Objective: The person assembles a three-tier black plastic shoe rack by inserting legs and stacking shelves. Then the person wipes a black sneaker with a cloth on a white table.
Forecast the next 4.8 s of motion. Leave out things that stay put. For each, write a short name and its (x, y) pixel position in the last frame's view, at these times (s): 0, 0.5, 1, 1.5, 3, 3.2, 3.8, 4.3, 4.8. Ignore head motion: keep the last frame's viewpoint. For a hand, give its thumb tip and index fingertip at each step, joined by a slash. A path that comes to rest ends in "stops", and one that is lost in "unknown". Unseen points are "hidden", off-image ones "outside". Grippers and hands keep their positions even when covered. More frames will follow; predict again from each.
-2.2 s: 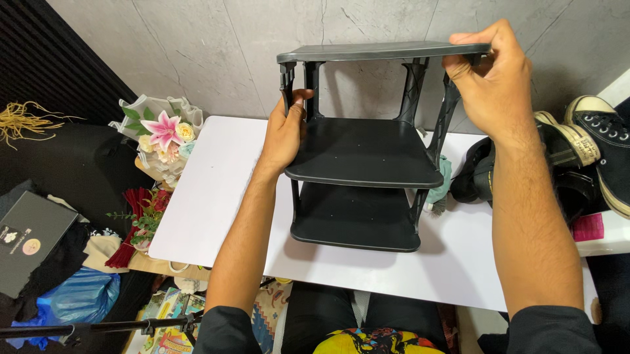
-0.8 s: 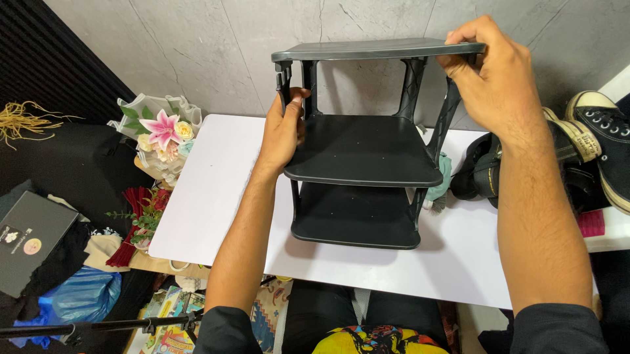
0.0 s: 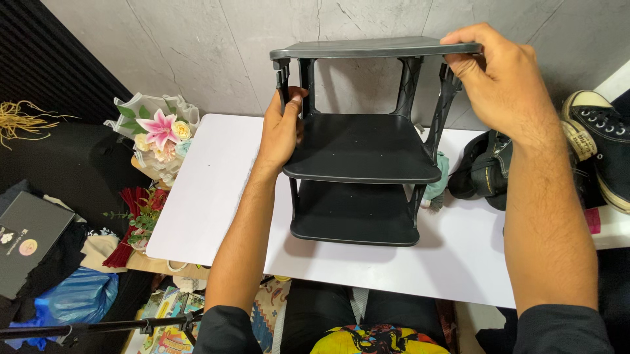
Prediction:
black plastic shelf panel: (374, 47) (373, 45) (369, 38) (367, 49) (366, 53) (367, 53) (366, 55) (367, 56) (364, 59)
left hand: (296, 97)/(307, 96) (288, 85)/(282, 61) (293, 83)/(274, 57) (286, 85)/(273, 57) (286, 86)/(275, 54) (287, 84)/(273, 44) (287, 78)/(282, 56) (286, 78)/(280, 60) (284, 83)/(276, 69)
right hand: (448, 56)/(450, 44) (453, 52)/(456, 45) (448, 36)/(457, 37) (443, 54)/(456, 52) (437, 58)/(450, 57) (439, 59)/(451, 58) (439, 61)/(452, 58) (440, 60)/(454, 57) (437, 67)/(452, 66)

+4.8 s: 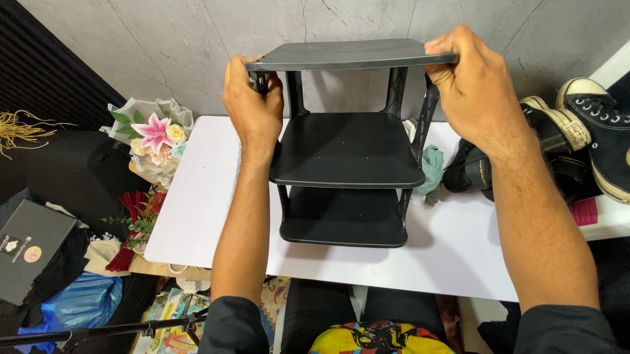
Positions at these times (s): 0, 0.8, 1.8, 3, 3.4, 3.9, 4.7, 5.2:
black plastic shoe rack: (346, 156) (346, 157) (354, 158) (354, 173) (347, 179) (346, 198) (349, 210) (349, 186)
black plastic shelf panel: (350, 54) (352, 59) (359, 61) (359, 97) (351, 100) (350, 109) (353, 120) (350, 109)
left hand: (270, 82)/(260, 68) (282, 72)/(270, 60) (286, 77)/(275, 64) (266, 118)/(282, 96) (259, 62)/(260, 44) (278, 46)/(292, 45) (279, 50)/(292, 37) (302, 78)/(268, 52)
right hand: (424, 59)/(439, 57) (435, 70)/(441, 45) (449, 101)/(460, 48) (457, 126)/(437, 113) (429, 39)/(419, 34) (409, 33)/(396, 11) (419, 37)/(399, 31) (394, 59)/(406, 33)

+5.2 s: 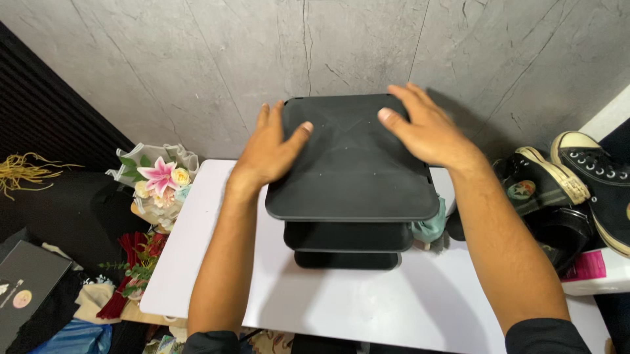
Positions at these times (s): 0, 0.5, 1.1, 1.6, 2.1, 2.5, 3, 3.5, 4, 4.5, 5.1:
black plastic shoe rack: (348, 226) (348, 226) (304, 201) (241, 181) (230, 182) (227, 182) (230, 184) (229, 179) stops
black plastic shelf panel: (348, 155) (347, 157) (297, 136) (220, 119) (205, 120) stops
left hand: (305, 129)/(275, 105) (310, 142)/(295, 114) (247, 198)/(240, 177) (185, 179)/(181, 168) (172, 175)/(168, 169) (177, 185)/(160, 188) (181, 192)/(170, 191) (285, 231)/(277, 224) (384, 225)/(380, 207) (478, 224)/(474, 200) (475, 226)/(471, 200)
right hand: (387, 116)/(397, 92) (374, 127)/(379, 106) (352, 109)/(345, 85) (289, 180)/(290, 152) (310, 231)/(309, 207) (306, 231)/(307, 209) (308, 231)/(309, 210) (327, 229)/(334, 207) (397, 226)/(400, 207) (527, 225)/(550, 209) (548, 194)/(590, 182)

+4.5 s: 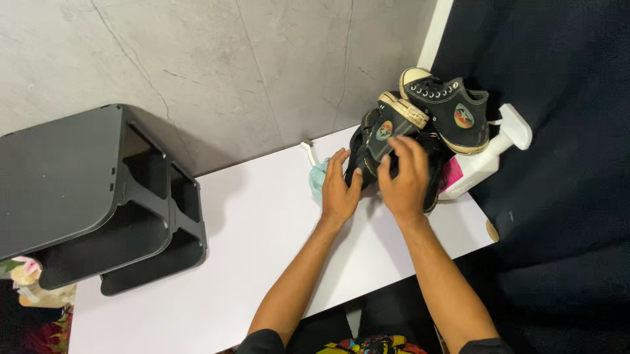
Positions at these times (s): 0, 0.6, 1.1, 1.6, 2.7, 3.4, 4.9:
black high-top sneaker: (396, 124) (389, 125) (391, 114) (353, 129) (274, 209) stops
light teal cloth: (318, 179) (318, 179) (318, 179) (318, 179) (288, 184) (271, 223) (279, 187)
left hand: (357, 170)/(347, 151) (358, 173)/(347, 152) (340, 171)/(328, 153) (305, 157)/(309, 144) (265, 220)/(258, 197) (263, 203)/(258, 198) (260, 203)/(257, 196)
right hand: (384, 155)/(392, 136) (392, 123)/(414, 101) (413, 116)/(435, 93) (383, 146)/(399, 122) (298, 193)/(292, 182) (289, 236)/(270, 231) (285, 212)/(273, 197)

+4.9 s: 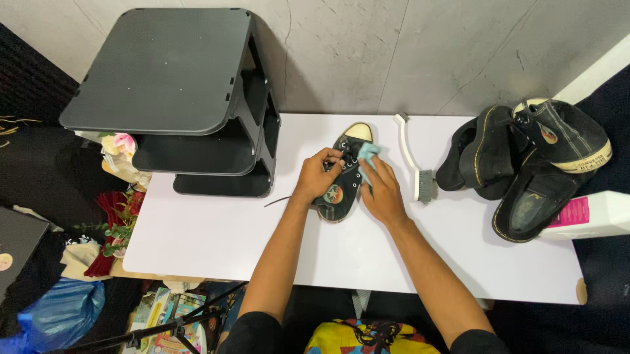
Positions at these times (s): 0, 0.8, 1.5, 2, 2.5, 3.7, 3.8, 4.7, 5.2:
light teal cloth: (367, 156) (354, 165) (367, 162) (352, 168) (328, 202) (336, 193) (351, 173) (339, 188) (344, 186)
right hand: (365, 185)/(360, 165) (359, 178)/(354, 162) (373, 164)/(377, 152) (360, 182)/(353, 171) (341, 217)/(331, 213) (344, 211)/(333, 201) (357, 189)/(347, 178) (348, 205)/(337, 197) (354, 201)/(343, 192)

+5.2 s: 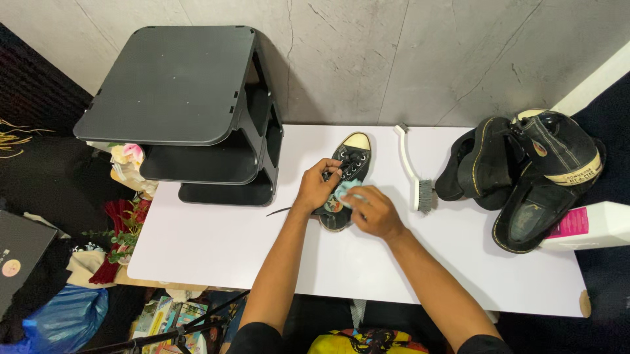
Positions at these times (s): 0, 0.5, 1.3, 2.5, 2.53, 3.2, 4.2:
light teal cloth: (346, 192) (361, 180) (340, 196) (364, 170) (371, 166) (382, 137) (386, 161)
left hand: (342, 171)/(341, 163) (341, 173)/(340, 166) (342, 172)/(343, 165) (343, 174)/(343, 166) (347, 176)/(344, 167) (336, 184)/(351, 174) (332, 180)/(342, 172)
right hand: (357, 207)/(346, 198) (370, 191)/(359, 182) (349, 202)/(340, 196) (374, 183)/(361, 170) (378, 178)/(367, 163) (390, 142)/(383, 127) (397, 170)/(385, 153)

